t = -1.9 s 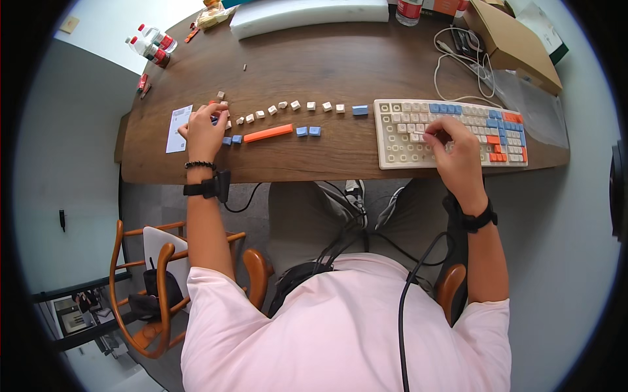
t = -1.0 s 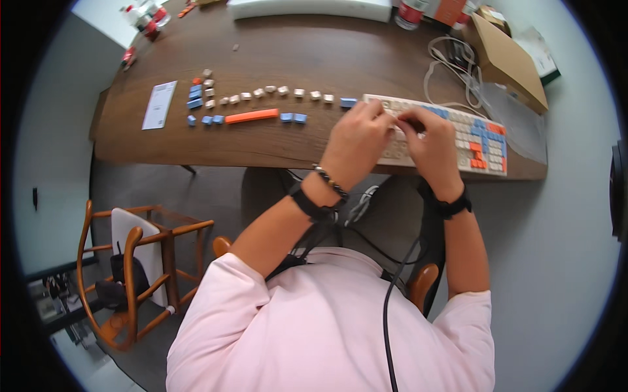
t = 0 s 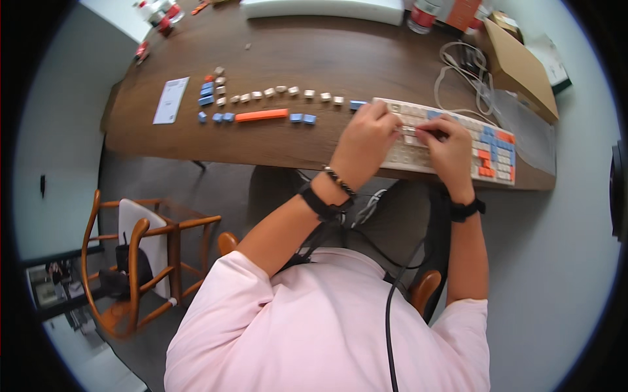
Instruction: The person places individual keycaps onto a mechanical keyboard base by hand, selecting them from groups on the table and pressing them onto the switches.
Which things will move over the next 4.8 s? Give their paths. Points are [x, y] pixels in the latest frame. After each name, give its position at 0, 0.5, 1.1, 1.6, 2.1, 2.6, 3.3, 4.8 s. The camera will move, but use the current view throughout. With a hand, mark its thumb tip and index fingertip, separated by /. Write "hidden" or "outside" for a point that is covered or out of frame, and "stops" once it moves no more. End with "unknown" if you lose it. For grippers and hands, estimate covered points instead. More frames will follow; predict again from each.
cream keycap: [220, 80] [220, 80] [220, 80] [220, 80] [220, 80] [220, 80] [220, 80] [232, 74]
left hand: [399, 133]/[398, 125] [399, 132]/[399, 125] [400, 132]/[399, 124] [399, 131]/[399, 125] [398, 132]/[399, 124] [402, 133]/[403, 125] [220, 81]/[219, 77] [235, 77]/[234, 74]

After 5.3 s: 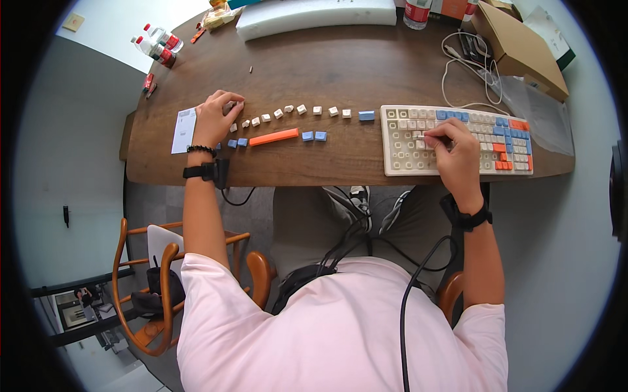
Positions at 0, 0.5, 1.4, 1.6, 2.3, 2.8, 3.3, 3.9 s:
left hand: [240, 104]/[239, 99] [241, 107]/[239, 102] [394, 147]/[392, 134] [407, 140]/[404, 122] [416, 139]/[416, 130] [417, 139]/[417, 129] [416, 140]/[415, 130] [418, 141]/[415, 135]

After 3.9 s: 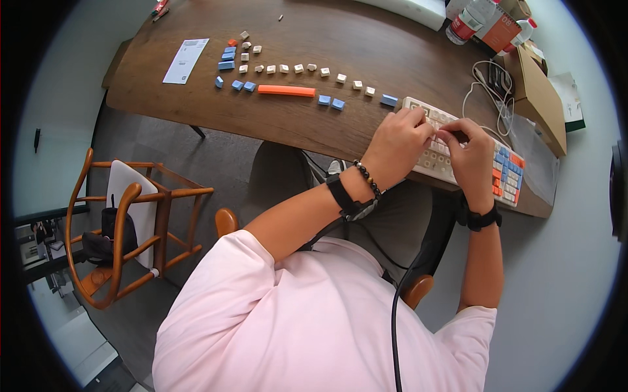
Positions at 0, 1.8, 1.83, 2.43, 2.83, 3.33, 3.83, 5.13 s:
cream keycap: [257, 49] [257, 49] [257, 49] [257, 49] [272, 45] stops
cream keycap: [246, 45] [246, 45] [246, 45] [246, 45] [259, 44] stops
left hand: [429, 141]/[428, 135] [372, 107]/[376, 97] [352, 94]/[355, 84] [269, 52]/[270, 44] [265, 49]/[266, 43] [245, 48]/[246, 45] [227, 40]/[234, 34] [226, 44]/[230, 40]
right hand: [442, 132]/[444, 130] [455, 150]/[459, 148] stops

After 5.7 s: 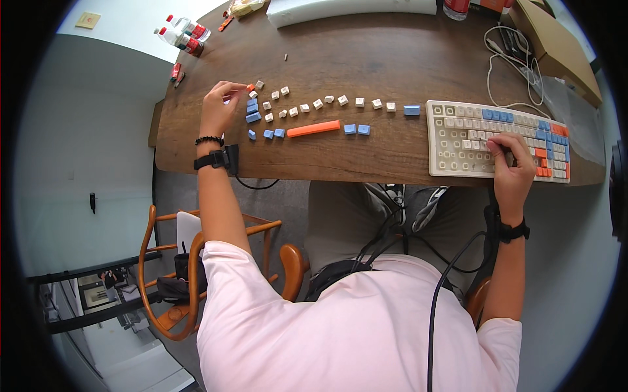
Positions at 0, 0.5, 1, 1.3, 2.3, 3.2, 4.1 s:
left hand: [241, 92]/[247, 87] [315, 108]/[323, 100] [441, 144]/[446, 132] [447, 125]/[447, 110] [450, 125]/[448, 117] stops
right hand: [491, 143]/[495, 140] [497, 140]/[499, 137] [488, 134]/[489, 128] [479, 127]/[478, 122] [463, 114]/[463, 115] [459, 115]/[461, 114] [466, 118]/[469, 121]

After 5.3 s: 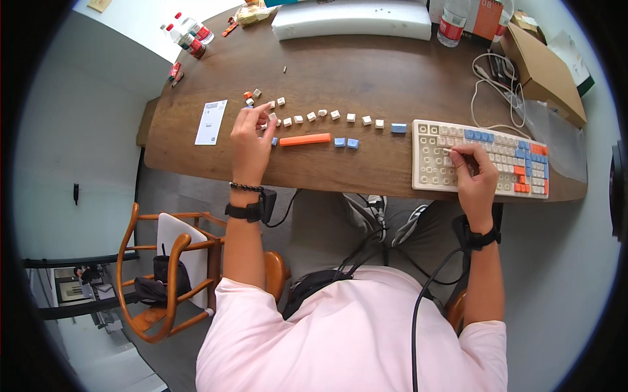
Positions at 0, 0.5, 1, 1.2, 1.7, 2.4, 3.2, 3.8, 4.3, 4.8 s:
left hand: [274, 119]/[270, 105] [252, 99]/[249, 94] [265, 93]/[264, 91] [264, 94]/[263, 91] [263, 91]/[263, 87] [249, 86]/[249, 82] [254, 104]/[254, 98] [359, 157]/[363, 147] [438, 145]/[436, 135] [443, 145]/[440, 137]
right hand: [454, 153]/[457, 151] [456, 154]/[458, 152] [455, 156]/[458, 152] [456, 157]/[457, 153] [454, 157]/[455, 152] [454, 157]/[456, 152] [456, 156]/[458, 152] [458, 148]/[460, 144] [454, 141]/[455, 140] [455, 140]/[454, 138]

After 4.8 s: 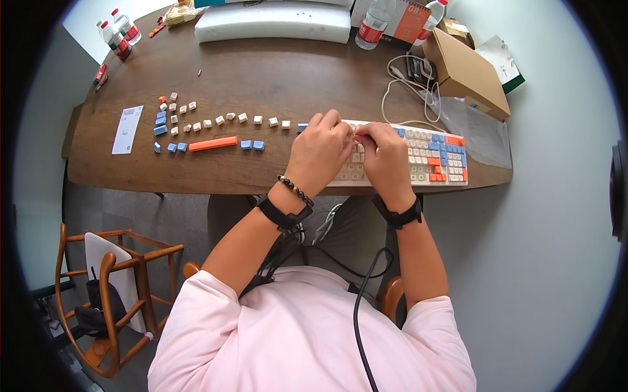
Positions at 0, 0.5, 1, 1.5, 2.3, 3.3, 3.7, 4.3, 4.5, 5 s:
left hand: [350, 142]/[347, 135] [351, 141]/[348, 134] [335, 131]/[332, 126] [181, 101]/[179, 99] [174, 99]/[172, 99] [179, 101]/[181, 97] [180, 98]/[184, 95] [183, 101]/[181, 100] [180, 101]/[177, 98] [240, 129]/[240, 119]

